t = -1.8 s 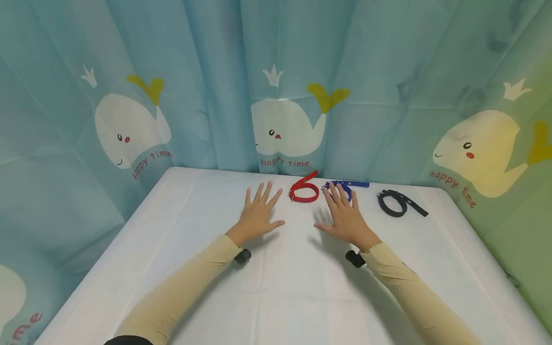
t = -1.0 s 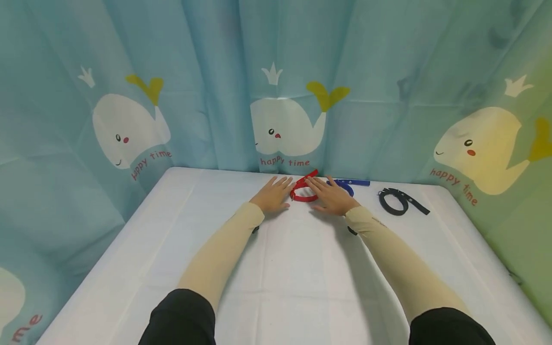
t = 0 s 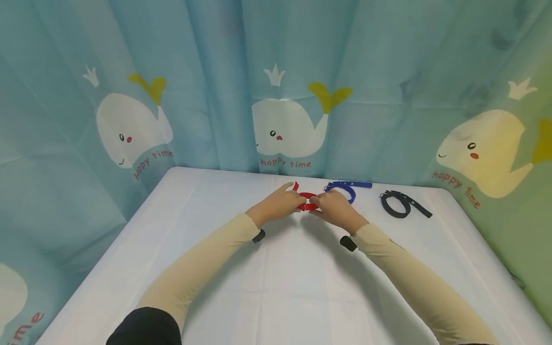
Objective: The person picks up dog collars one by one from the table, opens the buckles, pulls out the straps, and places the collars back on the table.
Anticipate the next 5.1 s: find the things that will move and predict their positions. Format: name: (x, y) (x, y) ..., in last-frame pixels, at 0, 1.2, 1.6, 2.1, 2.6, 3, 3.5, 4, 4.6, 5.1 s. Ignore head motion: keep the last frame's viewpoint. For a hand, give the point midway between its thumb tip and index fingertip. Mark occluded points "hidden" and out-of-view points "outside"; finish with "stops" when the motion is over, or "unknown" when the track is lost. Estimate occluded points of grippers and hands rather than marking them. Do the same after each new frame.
red dog collar: (306, 202) (308, 207) (305, 213) (306, 214) (299, 214) (299, 215) (300, 218) (299, 219) stops
left hand: (300, 210) (302, 209) (307, 217) (303, 215) (296, 217) (296, 219) (295, 219) (292, 220) (294, 223) (289, 220)
right hand: (313, 210) (317, 208) (310, 214) (307, 215) (302, 219) (304, 221) (306, 222) (305, 222) (299, 224) (304, 223)

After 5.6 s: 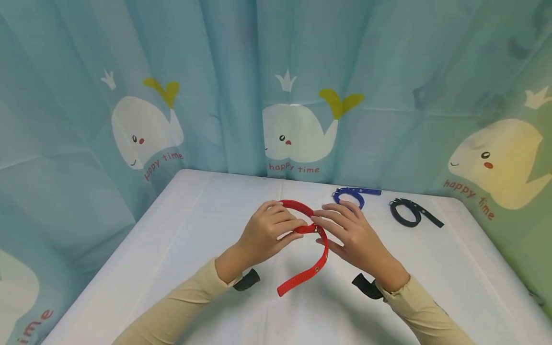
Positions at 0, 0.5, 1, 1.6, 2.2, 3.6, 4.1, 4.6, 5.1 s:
left hand: (304, 231) (291, 225) (295, 226) (300, 229) (301, 233) (301, 227) stops

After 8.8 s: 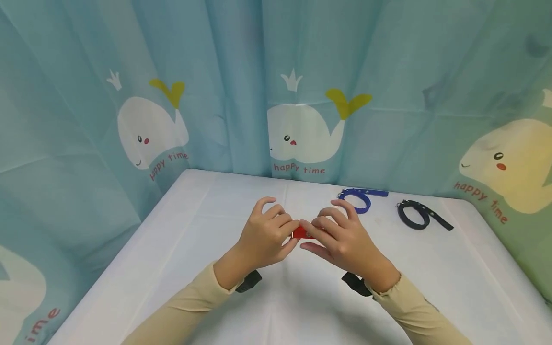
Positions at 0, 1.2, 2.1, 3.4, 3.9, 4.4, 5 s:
right hand: (305, 234) (308, 232) (312, 236) (307, 234) (314, 233) (316, 232) (309, 233)

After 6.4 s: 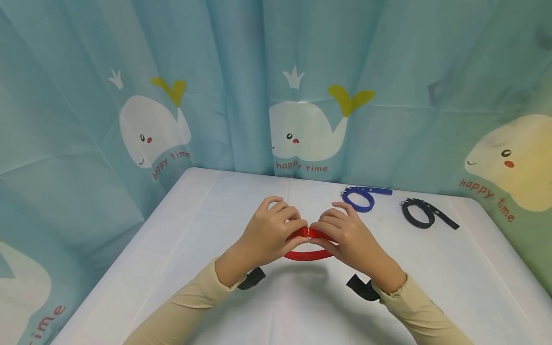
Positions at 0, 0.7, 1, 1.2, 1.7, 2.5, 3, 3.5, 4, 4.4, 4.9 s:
red dog collar: (308, 241) (313, 237) (311, 233) (308, 227) (312, 242) (276, 220) (261, 208) (257, 203) stops
left hand: (307, 234) (300, 237) (296, 227) (291, 221) (303, 232) (275, 221) (230, 207) (212, 202) (209, 206) (208, 206) (240, 192)
right hand: (312, 237) (320, 231) (327, 234) (337, 235) (314, 234) (328, 223) (339, 215) (326, 204) (316, 206) (318, 209) (346, 200)

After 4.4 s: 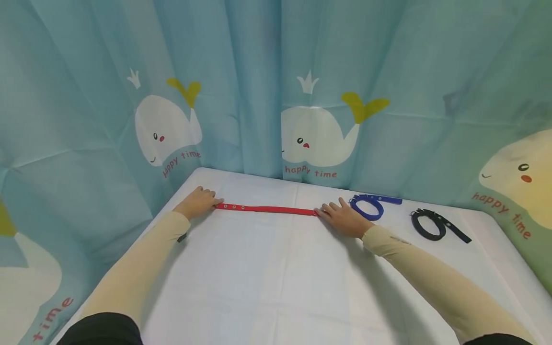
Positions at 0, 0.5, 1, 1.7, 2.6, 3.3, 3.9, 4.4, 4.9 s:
blue dog collar: (369, 205) (369, 205) (369, 205) (375, 207) (372, 202) (365, 209) (360, 214) stops
left hand: (216, 206) (249, 193) (335, 199) (361, 213) (356, 213) (341, 220) (339, 216) (339, 215) (339, 220)
right hand: (326, 215) (355, 207) (381, 209) (380, 218) (372, 214) (362, 227) (355, 226) (352, 227) (356, 223)

